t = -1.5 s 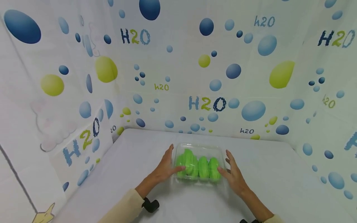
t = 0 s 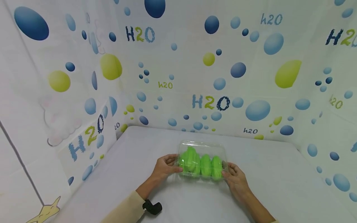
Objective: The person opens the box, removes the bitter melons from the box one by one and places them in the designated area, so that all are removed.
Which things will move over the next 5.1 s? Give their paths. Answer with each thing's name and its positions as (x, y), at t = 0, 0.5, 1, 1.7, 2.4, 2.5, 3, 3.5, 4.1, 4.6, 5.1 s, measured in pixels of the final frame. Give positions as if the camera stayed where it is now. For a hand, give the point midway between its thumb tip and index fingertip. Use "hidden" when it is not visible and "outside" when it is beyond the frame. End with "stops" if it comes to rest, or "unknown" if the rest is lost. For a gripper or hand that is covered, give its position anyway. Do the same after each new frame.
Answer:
clear plastic clamshell box: (202, 162) (202, 163) (202, 162) (200, 164) (200, 163) (200, 163) (200, 163) (201, 160) (201, 159) (199, 160) (195, 164)
left hand: (176, 162) (175, 167) (175, 169) (174, 168) (167, 154) (167, 154) (172, 150) (173, 150) (173, 152) (173, 152) (170, 150)
right hand: (219, 167) (220, 171) (219, 172) (219, 169) (219, 159) (219, 158) (221, 148) (221, 140) (219, 139) (217, 144) (212, 149)

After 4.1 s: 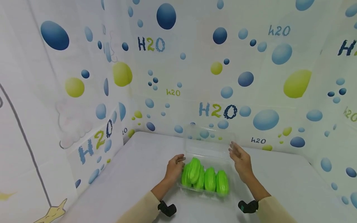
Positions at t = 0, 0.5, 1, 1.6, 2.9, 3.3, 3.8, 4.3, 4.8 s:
clear plastic clamshell box: (207, 167) (205, 168) (200, 172) stops
green bitter melon: (194, 171) (194, 171) (194, 171) (194, 171) (194, 171) (194, 171) (194, 171) (194, 171) (182, 170)
right hand: (226, 147) (224, 152) (219, 158) (218, 161) (212, 158) (203, 159) (192, 160) (184, 163) (182, 167)

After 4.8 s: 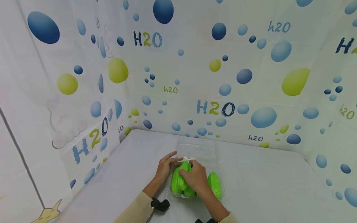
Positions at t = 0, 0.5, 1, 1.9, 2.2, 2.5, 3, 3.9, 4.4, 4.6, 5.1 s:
green bitter melon: (184, 175) (184, 175) (186, 172) (192, 167) (196, 167) (200, 167) (212, 165) (228, 166) (231, 169) (231, 172) (229, 174)
right hand: (180, 166) (180, 166) (180, 163) (188, 154) (188, 157) (191, 160) (204, 158) (221, 156) (226, 160) (225, 163) (224, 165)

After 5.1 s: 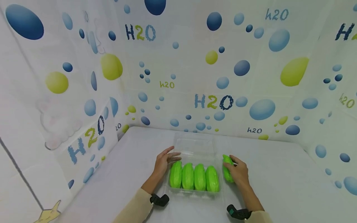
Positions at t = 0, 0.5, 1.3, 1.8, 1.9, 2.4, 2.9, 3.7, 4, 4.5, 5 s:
green bitter melon: (200, 177) (200, 177) (200, 177) (200, 177) (200, 177) (200, 177) (196, 176) (198, 176) (200, 175) (200, 172) (202, 167)
right hand: (223, 159) (223, 158) (224, 154) (215, 152) (211, 153) (195, 165) (193, 168) (193, 166) (194, 164) (193, 159) (195, 155)

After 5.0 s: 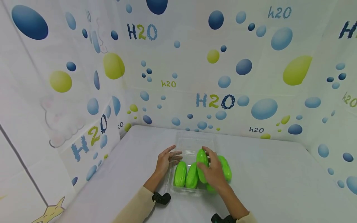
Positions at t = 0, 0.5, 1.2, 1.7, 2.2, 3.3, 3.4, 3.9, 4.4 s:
green bitter melon: (202, 165) (205, 161) (206, 162) (208, 159) (210, 158) (226, 154) (227, 155) (233, 157) (234, 159)
right hand: (196, 154) (201, 150) (200, 149) (199, 151) (202, 150) (220, 144) (221, 143) (228, 146) (231, 149)

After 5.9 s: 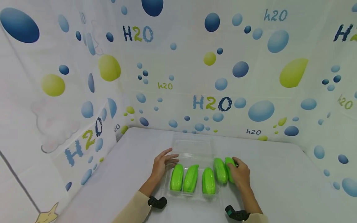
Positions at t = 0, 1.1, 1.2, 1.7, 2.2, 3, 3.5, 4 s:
green bitter melon: (231, 170) (230, 162) stops
green bitter melon: (191, 178) (191, 178) (191, 178) (191, 178) (191, 178) (186, 177) (187, 175) (191, 167)
right hand: (227, 160) (218, 156) (216, 156) (197, 161) (190, 166) (181, 168) (180, 164) (183, 157)

